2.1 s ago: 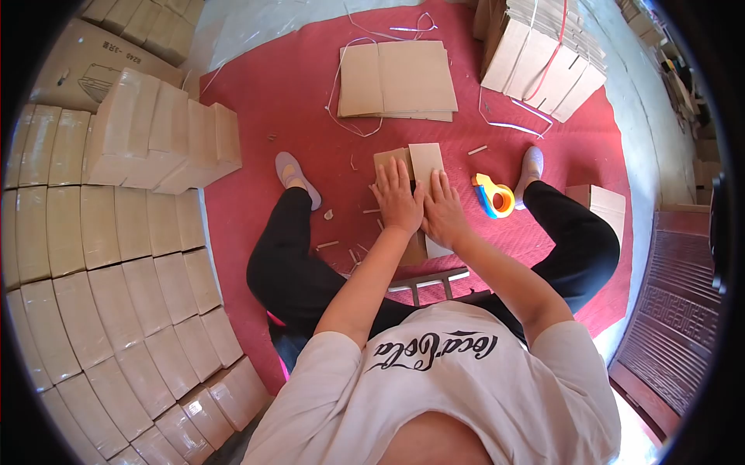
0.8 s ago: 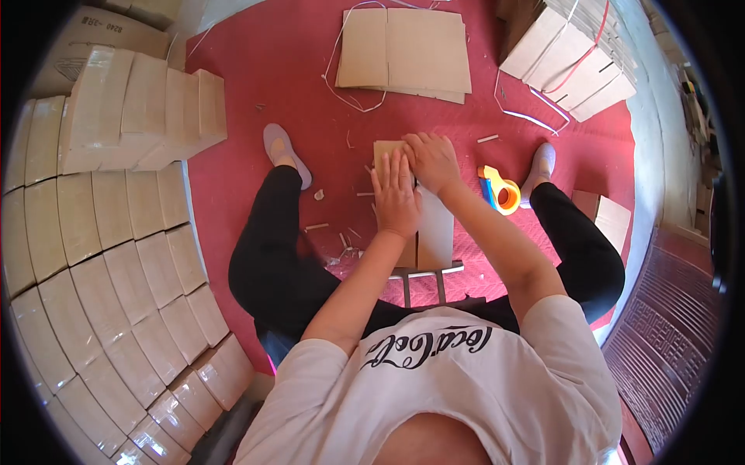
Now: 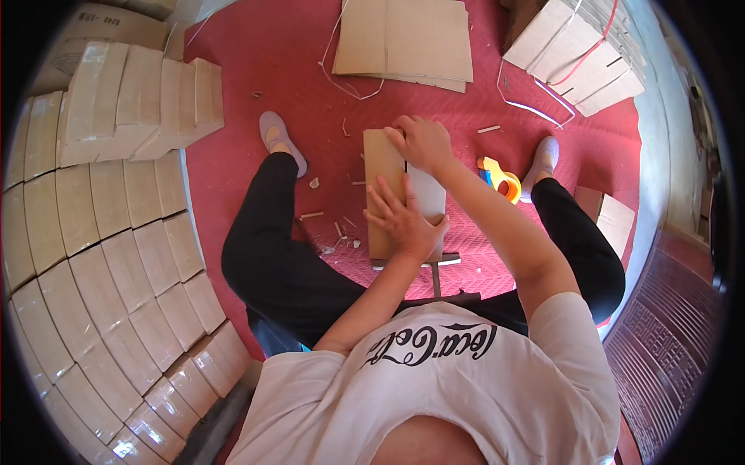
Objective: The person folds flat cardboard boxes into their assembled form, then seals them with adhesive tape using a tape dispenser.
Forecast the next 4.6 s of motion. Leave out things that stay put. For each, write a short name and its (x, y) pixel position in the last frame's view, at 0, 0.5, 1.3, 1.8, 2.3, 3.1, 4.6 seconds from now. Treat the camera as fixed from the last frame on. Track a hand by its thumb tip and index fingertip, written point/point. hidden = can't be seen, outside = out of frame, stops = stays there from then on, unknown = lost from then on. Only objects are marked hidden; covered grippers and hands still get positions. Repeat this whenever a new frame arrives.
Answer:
blue and orange tape dispenser: (499, 180) (499, 180) (499, 180) (499, 180) (498, 179) (405, 154) (397, 156)
left hand: (443, 218)/(403, 174) (441, 217)/(396, 173) (427, 205)/(395, 173) (416, 204)/(406, 176) (414, 204)/(406, 175) (414, 201)/(399, 176) (359, 148)/(369, 148)
right hand: (393, 131)/(399, 127) (388, 135)/(402, 135) (360, 135)/(372, 132) (420, 114)/(425, 102) (483, 190)/(497, 187) (408, 172)/(418, 160) (389, 170)/(408, 162)

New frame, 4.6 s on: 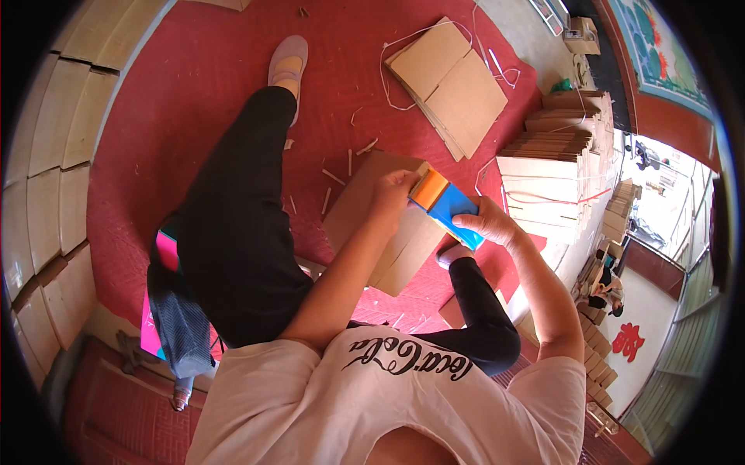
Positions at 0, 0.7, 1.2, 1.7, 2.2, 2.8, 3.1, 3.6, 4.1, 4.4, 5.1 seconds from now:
blue and orange tape dispenser: (447, 206) (451, 211) (462, 216) (459, 216) (455, 215) (457, 213) (462, 217) (472, 225) (475, 227) (476, 228) (488, 242)
left hand: (417, 172)/(423, 178) (414, 168)/(418, 179) (394, 155)/(400, 163) (380, 148)/(379, 154) (390, 166)/(384, 165) (395, 150)/(398, 145) (407, 186)/(388, 162) (425, 227)/(400, 193) (440, 249)/(423, 211) (440, 244)/(419, 206) (439, 243)/(429, 205)
right hand: (452, 221)/(449, 215) (453, 226)/(455, 219) (463, 231)/(467, 227) (457, 225)/(463, 227) (453, 225)/(458, 220) (454, 219)/(458, 217) (454, 220)/(466, 219) (458, 226)/(464, 215) (457, 224)/(459, 209) (458, 226)/(458, 210) (483, 248)/(479, 232)

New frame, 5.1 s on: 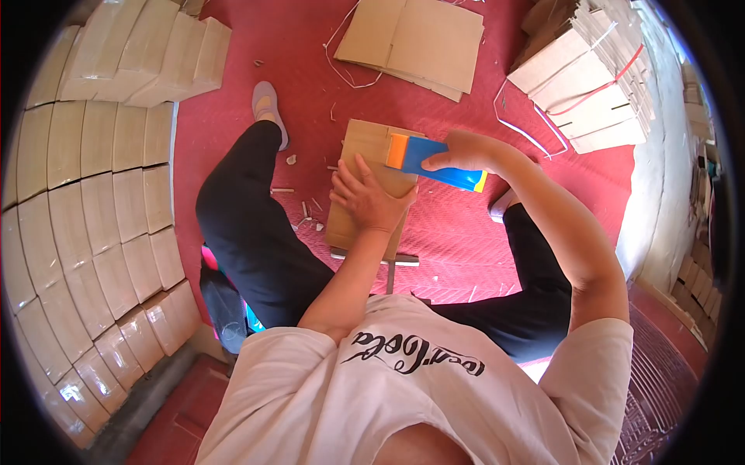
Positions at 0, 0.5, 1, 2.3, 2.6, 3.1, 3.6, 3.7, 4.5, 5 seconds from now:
brown cardboard box: (375, 188) (376, 188) (374, 188) (373, 191) (373, 187) (394, 176) (392, 154) (392, 154) (379, 149) (379, 149)
blue and orange tape dispenser: (435, 162) (494, 180) (458, 173) (412, 94) (431, 92) (472, 137) (462, 163) (454, 176) (382, 223) (411, 209)
left hand: (411, 188)/(356, 154) (411, 189)/(368, 149) (410, 189)/(375, 149) (410, 198)/(401, 168) (369, 202)/(333, 168) (388, 202)/(350, 159) (385, 172)/(347, 134) (380, 165)/(343, 131) (351, 184)/(357, 190) (322, 162)/(329, 169)
right hand: (425, 170)/(443, 157) (492, 187)/(505, 186) (446, 177)/(464, 169) (406, 115)/(419, 111) (409, 108)/(430, 106) (447, 144)/(465, 154) (457, 185)/(465, 175) (452, 200)/(459, 187) (387, 250)/(400, 224) (406, 223)/(433, 211)

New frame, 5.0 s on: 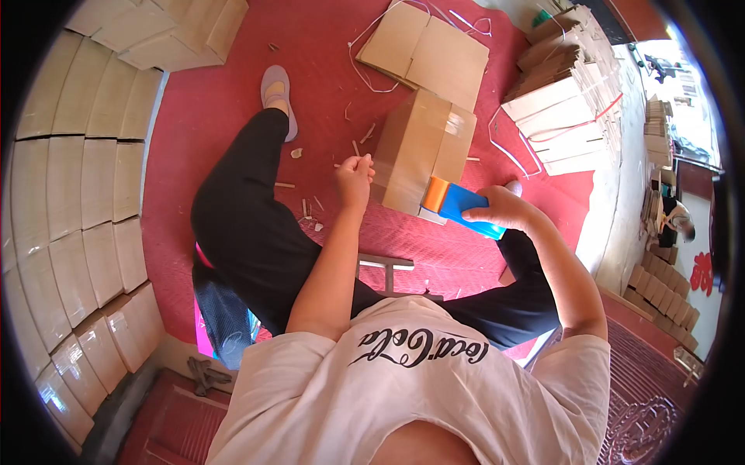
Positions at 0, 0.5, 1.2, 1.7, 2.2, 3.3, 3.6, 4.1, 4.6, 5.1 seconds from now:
brown cardboard box: (424, 155) (424, 155) (424, 155) (431, 160) (432, 162) (437, 156) (440, 155) (443, 151) (441, 156) (444, 184)
blue and orange tape dispenser: (462, 207) (456, 202) (456, 201) (464, 202) (489, 215) (466, 208) (455, 212) (447, 183) (504, 104) (516, 185)
left hand: (367, 154)/(372, 163) (378, 171)/(366, 173) (368, 152)/(362, 151) (446, 215)/(398, 181) (440, 214)/(400, 177) (440, 216)/(402, 176) (442, 215)/(404, 176) (442, 217)/(406, 176) (422, 212)/(374, 184) (411, 176)/(385, 156)
right hand: (464, 218)/(475, 210) (447, 209)/(470, 205) (450, 208)/(471, 203) (450, 206)/(461, 199) (487, 222)/(491, 214) (460, 211)/(466, 207) (442, 211)/(446, 207) (436, 178)/(444, 189) (497, 110)/(502, 117) (508, 194)/(515, 198)

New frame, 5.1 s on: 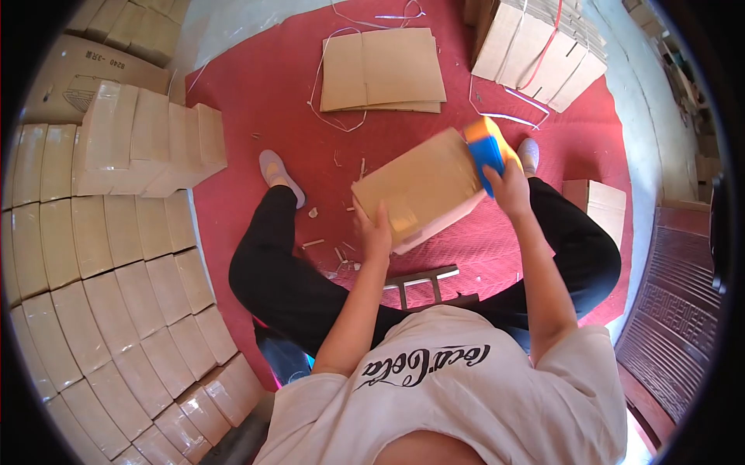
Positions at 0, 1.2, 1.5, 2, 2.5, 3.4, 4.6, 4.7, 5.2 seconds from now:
brown cardboard box: (421, 191) (418, 200) (418, 200) (418, 200) (418, 200) (416, 202) (384, 197) (393, 191) (411, 179)
blue and orange tape dispenser: (491, 153) (389, 226) (408, 216) (402, 207) (406, 206) (424, 207) (473, 203) stops
left hand: (379, 202)/(355, 193) (347, 210)/(358, 210) (318, 207)/(328, 214) (347, 202)/(357, 209) (349, 198)/(352, 205) (358, 186)/(349, 175) (334, 176)/(318, 177) (363, 175)/(343, 155) (445, 188)/(430, 152)
right hand: (485, 168)/(501, 166) (387, 247)/(393, 225) (396, 236)/(412, 213) (378, 222)/(395, 204) (377, 219)/(403, 203) (408, 217)/(432, 202) (478, 209)/(476, 196) (478, 210)/(474, 198) (488, 210)/(480, 199)

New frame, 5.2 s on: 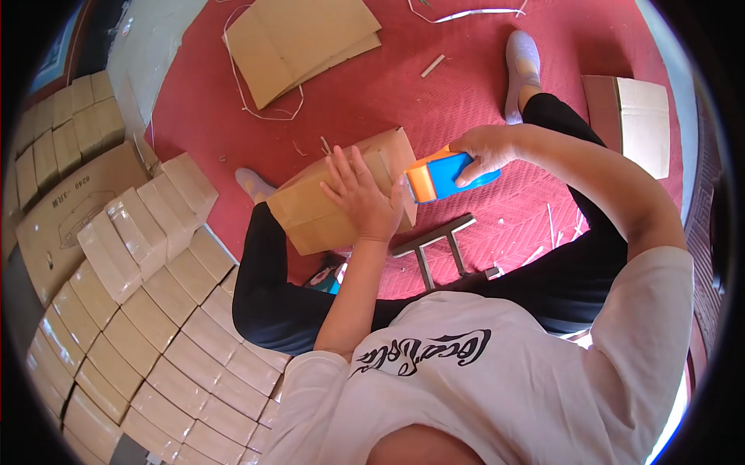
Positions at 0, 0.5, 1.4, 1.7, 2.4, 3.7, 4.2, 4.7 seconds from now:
brown cardboard box: (342, 194) (352, 184) (345, 200) (344, 203) (298, 239) (84, 361) (84, 310) (85, 301)
blue and orange tape dispenser: (452, 173) (488, 149) (451, 138) (474, 130) (484, 123) (465, 138) stops
left hand: (396, 177)/(353, 146) (396, 177)/(365, 146) (397, 180)/(367, 148) (402, 176)/(367, 148) (330, 207)/(275, 191) (94, 361)/(105, 378) (89, 313)/(96, 339) (107, 309)/(109, 326)
right hand: (462, 188)/(456, 161) (494, 160)/(496, 136) (439, 155)/(450, 148) (450, 131)/(468, 122) (434, 114)/(442, 114) (239, 301)/(213, 281) (374, 252)/(357, 228) (335, 162)/(329, 137)

